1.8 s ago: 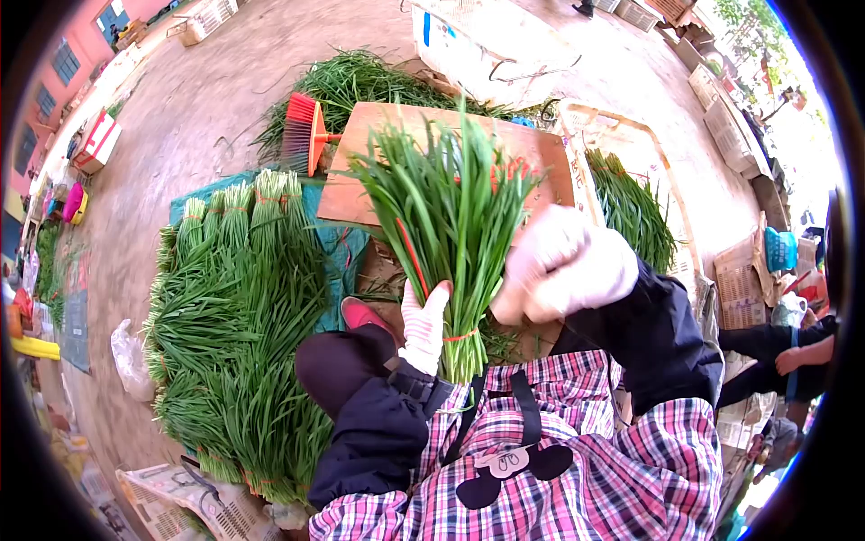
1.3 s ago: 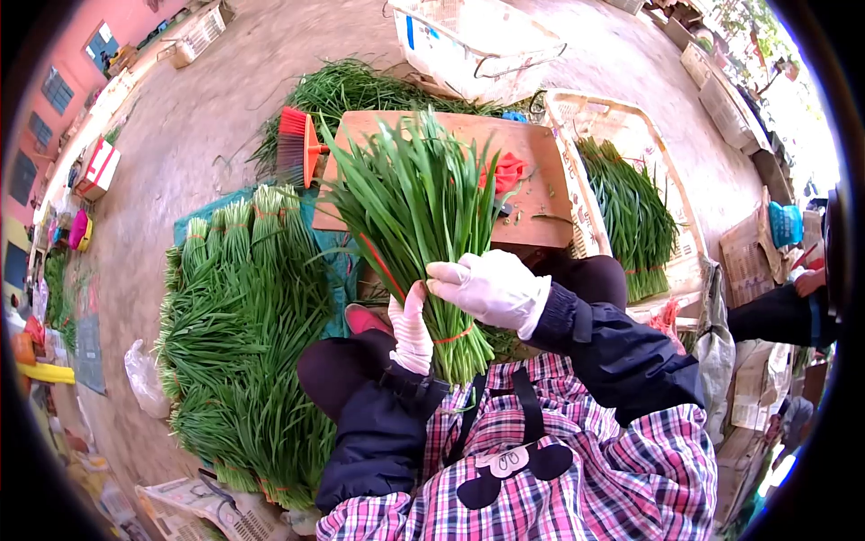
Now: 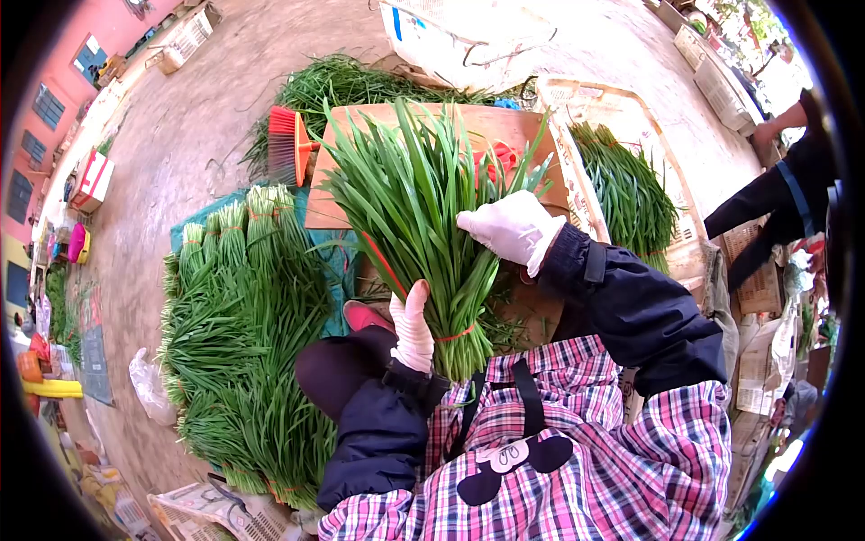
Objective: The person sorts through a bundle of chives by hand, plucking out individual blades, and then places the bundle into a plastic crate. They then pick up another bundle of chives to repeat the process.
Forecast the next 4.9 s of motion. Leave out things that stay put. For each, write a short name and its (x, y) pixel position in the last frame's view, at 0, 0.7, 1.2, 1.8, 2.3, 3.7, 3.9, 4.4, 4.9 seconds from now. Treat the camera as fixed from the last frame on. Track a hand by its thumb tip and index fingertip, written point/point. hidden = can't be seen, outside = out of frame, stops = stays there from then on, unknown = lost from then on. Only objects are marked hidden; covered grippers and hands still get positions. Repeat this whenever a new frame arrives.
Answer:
left hand: (423, 282)/(422, 258) (422, 283)/(423, 260) (408, 282)/(412, 264) (407, 286)/(417, 269) (406, 286)/(420, 272) (431, 279)/(422, 264) (428, 275)/(425, 263) (432, 276)/(422, 261) (442, 279)/(429, 262)
right hand: (478, 230)/(473, 224) (494, 208)/(486, 203) (501, 270)/(477, 244) (448, 257)/(447, 241) (466, 257)/(467, 266) (464, 258)/(468, 229) (462, 261)/(466, 233) (504, 248)/(505, 239) (472, 244)/(474, 238)

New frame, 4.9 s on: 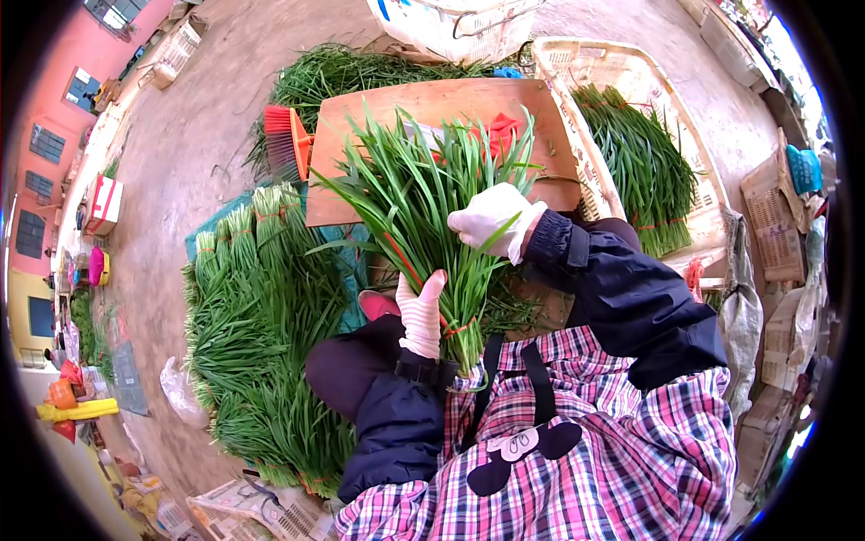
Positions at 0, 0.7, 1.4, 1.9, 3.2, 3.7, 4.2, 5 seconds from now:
chive bundle with red tie: (435, 233) (429, 231) (425, 227) (438, 223) (423, 221) (424, 224) (399, 231) (411, 225)
left hand: (440, 272)/(426, 254) (428, 273)/(413, 253) (436, 275)/(421, 256) (438, 277)/(423, 256) (432, 278)/(419, 255) (428, 277)/(416, 254) (382, 274)/(379, 257) (399, 269)/(395, 259)
right hand: (467, 234)/(470, 227) (528, 254)/(515, 261) (465, 242)/(463, 236) (472, 261)/(474, 253) (443, 222)/(454, 207) (480, 151)/(480, 157) (616, 205)/(608, 192) (442, 240)/(444, 213)

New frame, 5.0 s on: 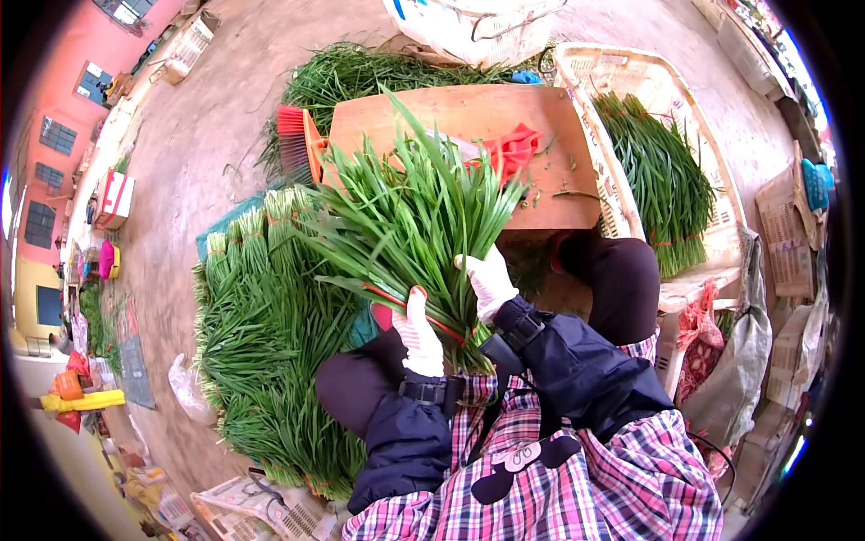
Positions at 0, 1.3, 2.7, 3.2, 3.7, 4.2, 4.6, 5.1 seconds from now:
chive bundle with red tie: (426, 243) (429, 262) (415, 252) (437, 242) (425, 246) (407, 231) (495, 235) (456, 246)
left hand: (413, 290)/(409, 277) (440, 291)/(430, 279) (425, 294)/(414, 277) (424, 294)/(418, 279) (426, 293)/(418, 280) (427, 269)/(416, 253) (410, 311)/(388, 288) (412, 263)/(434, 258)
right hand: (458, 261)/(461, 231) (414, 224)/(408, 219) (423, 212)/(418, 212) (568, 197)/(531, 198) (457, 261)/(445, 241) (468, 337)/(492, 262) (495, 299)/(476, 281) (482, 332)/(450, 312)

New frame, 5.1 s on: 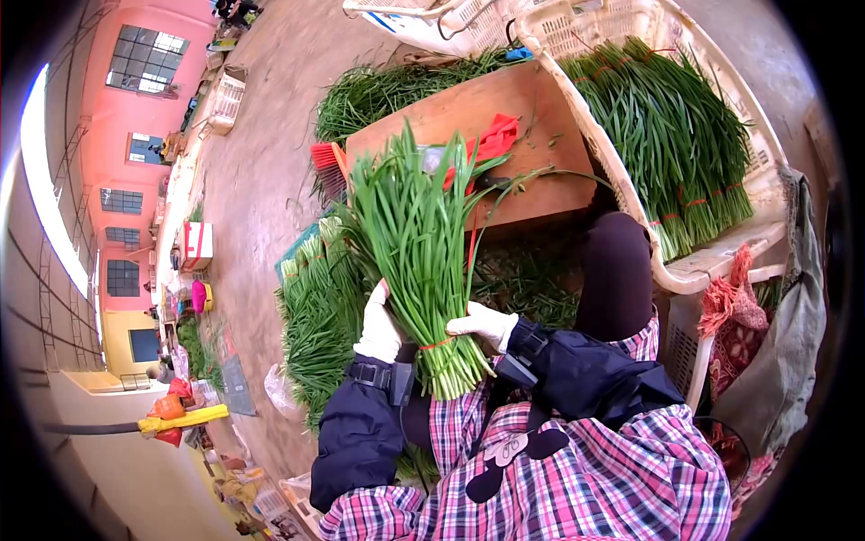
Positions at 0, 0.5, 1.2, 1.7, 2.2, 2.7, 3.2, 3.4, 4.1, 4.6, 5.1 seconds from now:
chive bundle with red tie: (422, 257) (413, 266) (404, 272) (531, 19) (644, 102) (635, 153) (631, 157) (628, 159) (685, 157) (376, 308) (346, 200)
left hand: (385, 278)/(409, 269) (389, 292)/(406, 278) (378, 292)/(397, 276) (414, 48)/(426, 34) (456, 148)/(454, 143) (444, 182)/(445, 178) (442, 205)/(442, 200) (446, 208)/(447, 203) (605, 261)/(648, 200) (394, 376)/(338, 267) (281, 162)/(323, 141)
right hand: (444, 329)/(429, 312) (439, 313)/(444, 268) (440, 314)/(459, 255) (558, 82)/(547, 38) (657, 127)/(653, 112) (643, 201)/(660, 166) (643, 211)/(660, 175) (642, 210)/(660, 176) (701, 173)/(680, 164) (497, 322)/(429, 297) (345, 238)/(362, 129)

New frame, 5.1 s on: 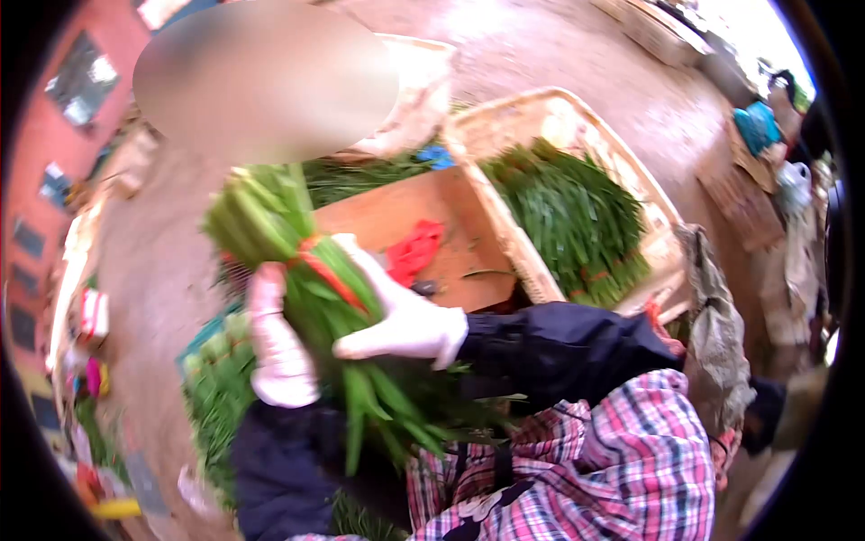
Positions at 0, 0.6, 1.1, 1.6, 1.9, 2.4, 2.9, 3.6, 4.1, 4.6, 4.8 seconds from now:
chive bundle with red tie: (331, 311) (564, 150) (630, 140) (621, 148) (608, 136) (570, 118) (572, 159) (576, 168) (585, 181) (581, 169) (581, 170)
left hand: (260, 261)/(298, 243) (463, 111)/(465, 114) (554, 133)/(556, 131) (581, 157)/(575, 162) (578, 159)/(566, 164) (567, 155)/(572, 157) (559, 164)/(554, 163) (561, 165)/(560, 165) (583, 188)/(588, 172) (600, 210)/(600, 199) (600, 220)/(594, 217)
right hand: (342, 352)/(340, 236) (582, 165)/(572, 168) (659, 185)/(655, 199) (657, 186)/(659, 217) (645, 168)/(651, 195) (594, 134)/(592, 114) (572, 168)/(572, 146) (593, 202)/(590, 183) (592, 200)/(590, 183) (608, 218)/(610, 203) (629, 245)/(632, 230)

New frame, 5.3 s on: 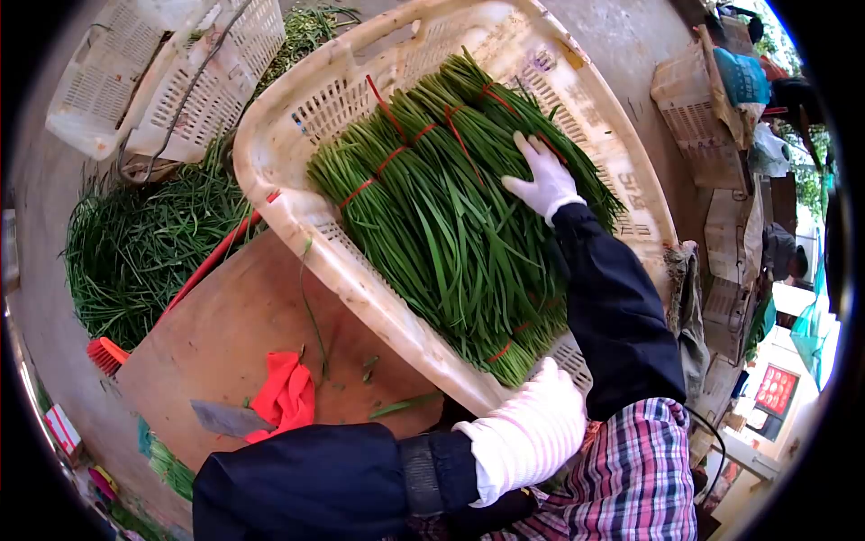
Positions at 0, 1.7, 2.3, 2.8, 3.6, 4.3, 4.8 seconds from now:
chive bundle with red tie: hidden hidden (350, 493) (350, 493) (341, 496) (307, 533) (256, 519)
left hand: (555, 435)/(555, 415) outside outside outside outside outside outside
right hand: (509, 178)/(518, 133) (562, 152)/(557, 110) outside outside/(361, 530) outside/(373, 531) outside outside

